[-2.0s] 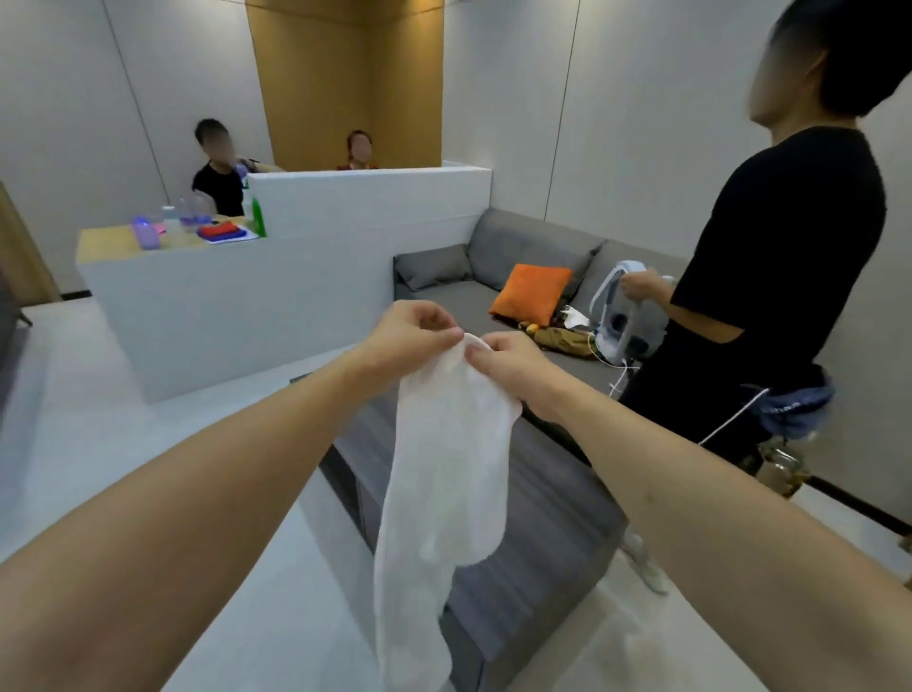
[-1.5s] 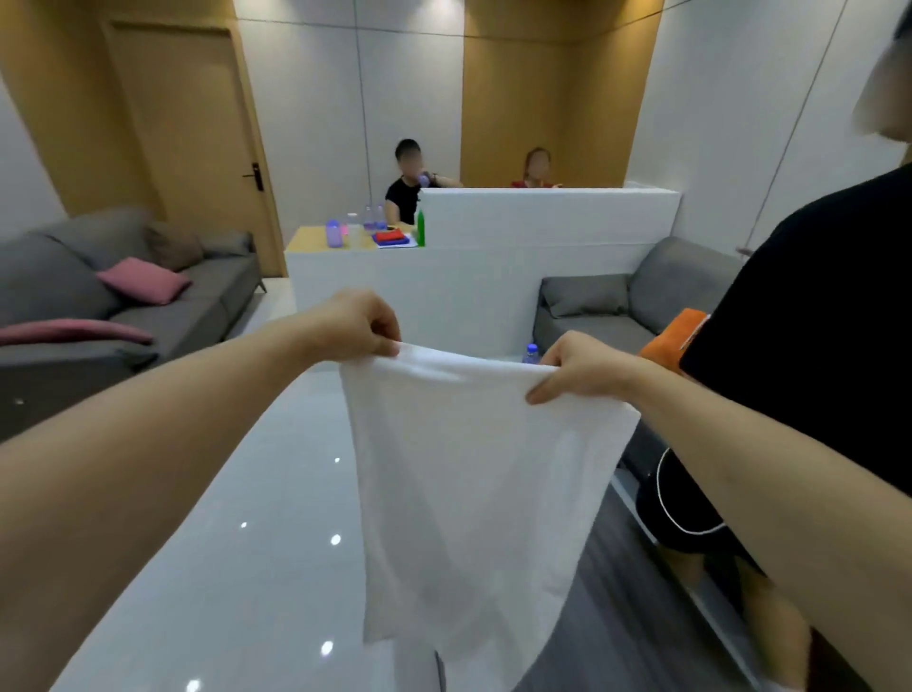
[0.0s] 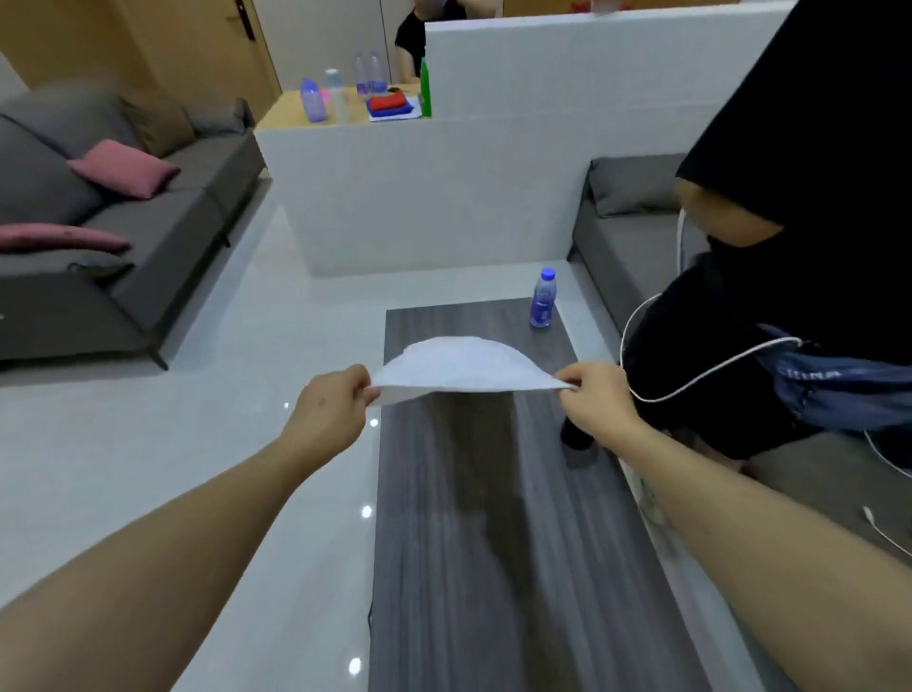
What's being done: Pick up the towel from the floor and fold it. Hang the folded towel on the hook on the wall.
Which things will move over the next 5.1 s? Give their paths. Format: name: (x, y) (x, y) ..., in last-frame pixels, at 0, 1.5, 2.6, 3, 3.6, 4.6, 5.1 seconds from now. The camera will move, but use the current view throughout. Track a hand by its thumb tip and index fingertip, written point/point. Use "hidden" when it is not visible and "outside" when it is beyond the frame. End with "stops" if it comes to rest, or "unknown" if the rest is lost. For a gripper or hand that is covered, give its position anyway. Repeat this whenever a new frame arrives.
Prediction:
white towel: (467, 368) (484, 614) (476, 614) outside outside hidden hidden
left hand: (371, 381)/(363, 396) (397, 525)/(394, 529) outside outside unknown
right hand: (569, 394)/(550, 390) (572, 525)/(572, 526) outside (508, 687)/outside outside unknown

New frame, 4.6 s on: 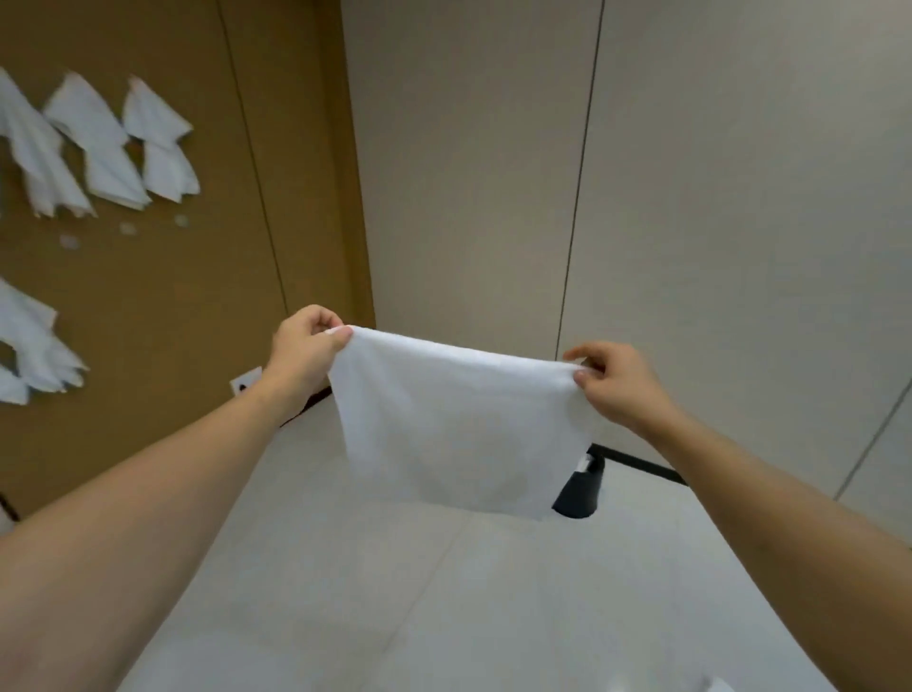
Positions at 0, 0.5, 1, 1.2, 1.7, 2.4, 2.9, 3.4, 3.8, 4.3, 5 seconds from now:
white towel: (459, 424) (259, 380) (187, 322) (177, 313) (155, 278) (89, 269) (88, 274) (95, 284) (86, 289) (65, 280) hidden
left hand: (348, 328)/(343, 334) (169, 290)/(158, 291) (68, 283)/(75, 280) (58, 268)/(67, 266) (50, 253)/(68, 246) (45, 241)/(34, 249) (49, 263)/(49, 266) (71, 266)/(67, 265) (71, 279)/(75, 278) (102, 271)/(106, 265) (308, 334)/(325, 325)
right hand: (578, 374)/(561, 365) (358, 292)/(347, 295) (210, 264)/(216, 269) (199, 252)/(205, 258) (171, 236)/(181, 241) (96, 235)/(109, 237) (88, 249)/(97, 259) (85, 265)/(84, 269) (75, 268)/(78, 277) (125, 280)/(138, 270) (306, 352)/(333, 344)

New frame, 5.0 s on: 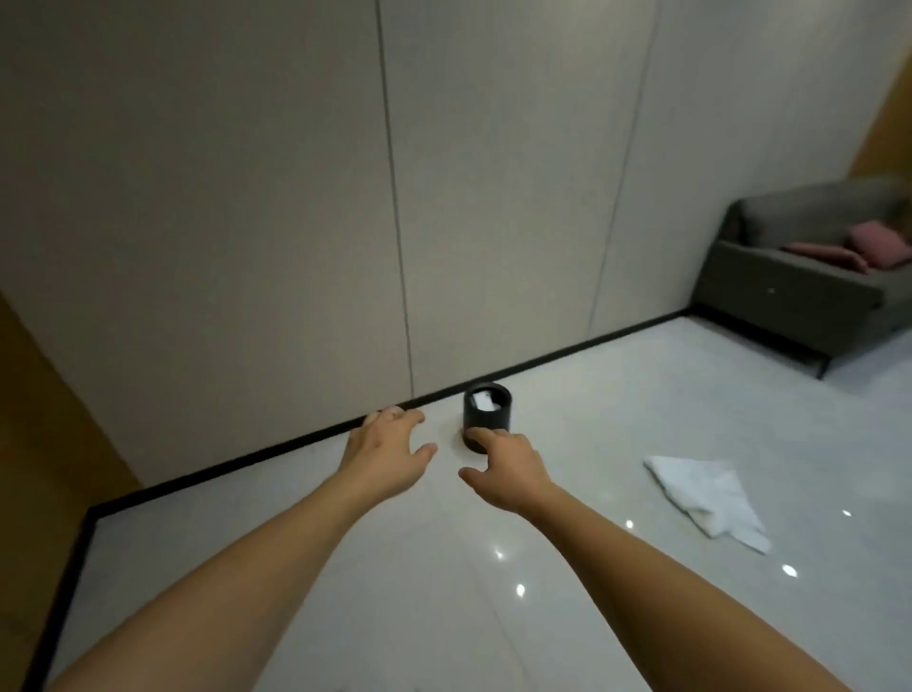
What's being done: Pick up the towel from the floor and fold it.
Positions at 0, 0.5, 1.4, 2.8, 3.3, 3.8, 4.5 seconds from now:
white towel: (715, 494) (715, 494) (715, 494) (731, 498) (797, 457) outside outside
left hand: (435, 439)/(422, 410) (739, 456)/(732, 435) (770, 406)/(765, 404) (724, 506)/(721, 507) (786, 442)/(783, 444) outside outside
right hand: (458, 467)/(469, 426) (765, 491)/(782, 475) (817, 447)/(826, 453) (769, 545)/(769, 547) (822, 463)/(821, 459) outside outside

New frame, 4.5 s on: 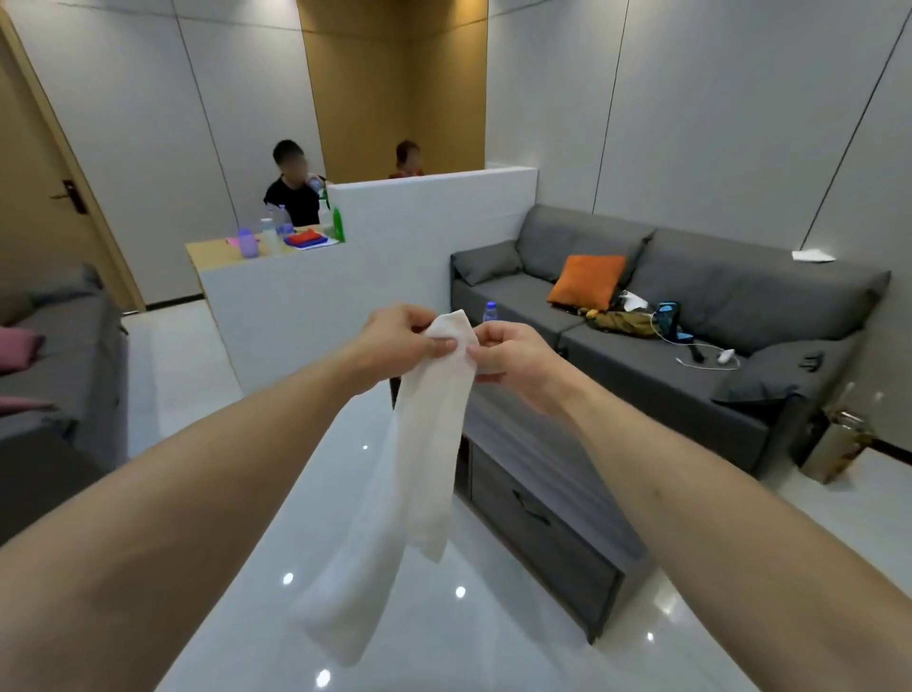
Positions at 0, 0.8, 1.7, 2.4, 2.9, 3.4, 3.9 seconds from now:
white towel: (413, 471) (580, 317) (550, 247) (491, 270) (505, 258) (565, 322) (635, 407)
left hand: (457, 343)/(448, 343) (568, 234)/(565, 239) (517, 202)/(518, 207) (438, 202)/(436, 207) (467, 217)/(467, 222) (544, 327)/(544, 329) (616, 437)/(615, 444)
right hand: (469, 350)/(464, 351) (571, 280)/(575, 277) (598, 214)/(603, 220) (519, 207)/(517, 212) (549, 223)/(544, 228) (621, 315)/(614, 320) (712, 405)/(705, 410)

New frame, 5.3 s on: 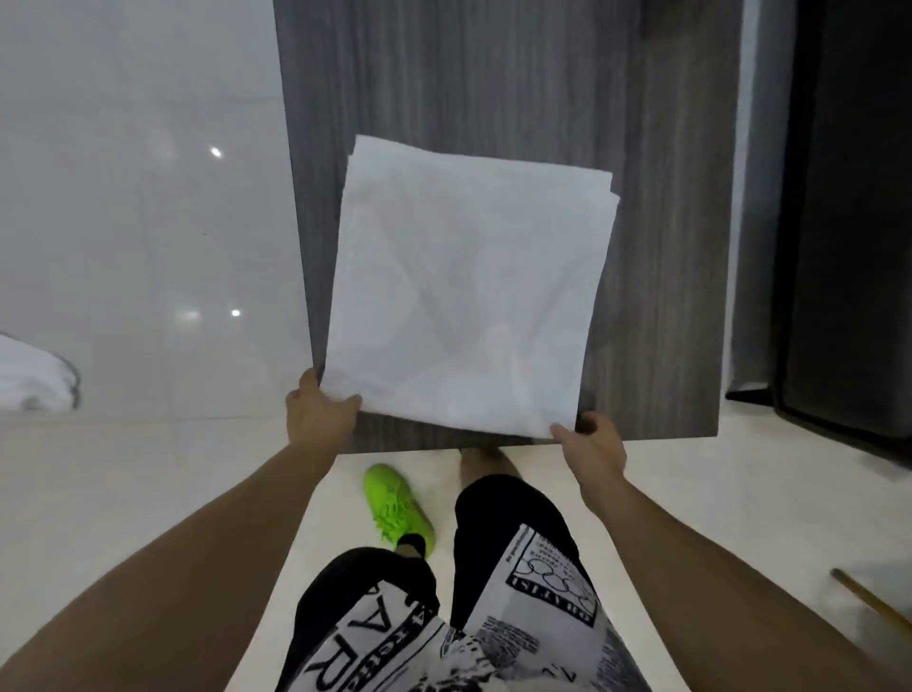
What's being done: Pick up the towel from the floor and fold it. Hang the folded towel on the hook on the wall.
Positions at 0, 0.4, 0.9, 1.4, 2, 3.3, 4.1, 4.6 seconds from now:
white towel: (470, 288) (459, 304) (322, 471) outside hidden outside outside outside
left hand: (356, 398)/(321, 377) (331, 399)/(326, 413) (1, 439)/(10, 418) unknown
right hand: (555, 426)/(570, 422) (545, 430)/(546, 443) (509, 443)/(519, 439) unknown

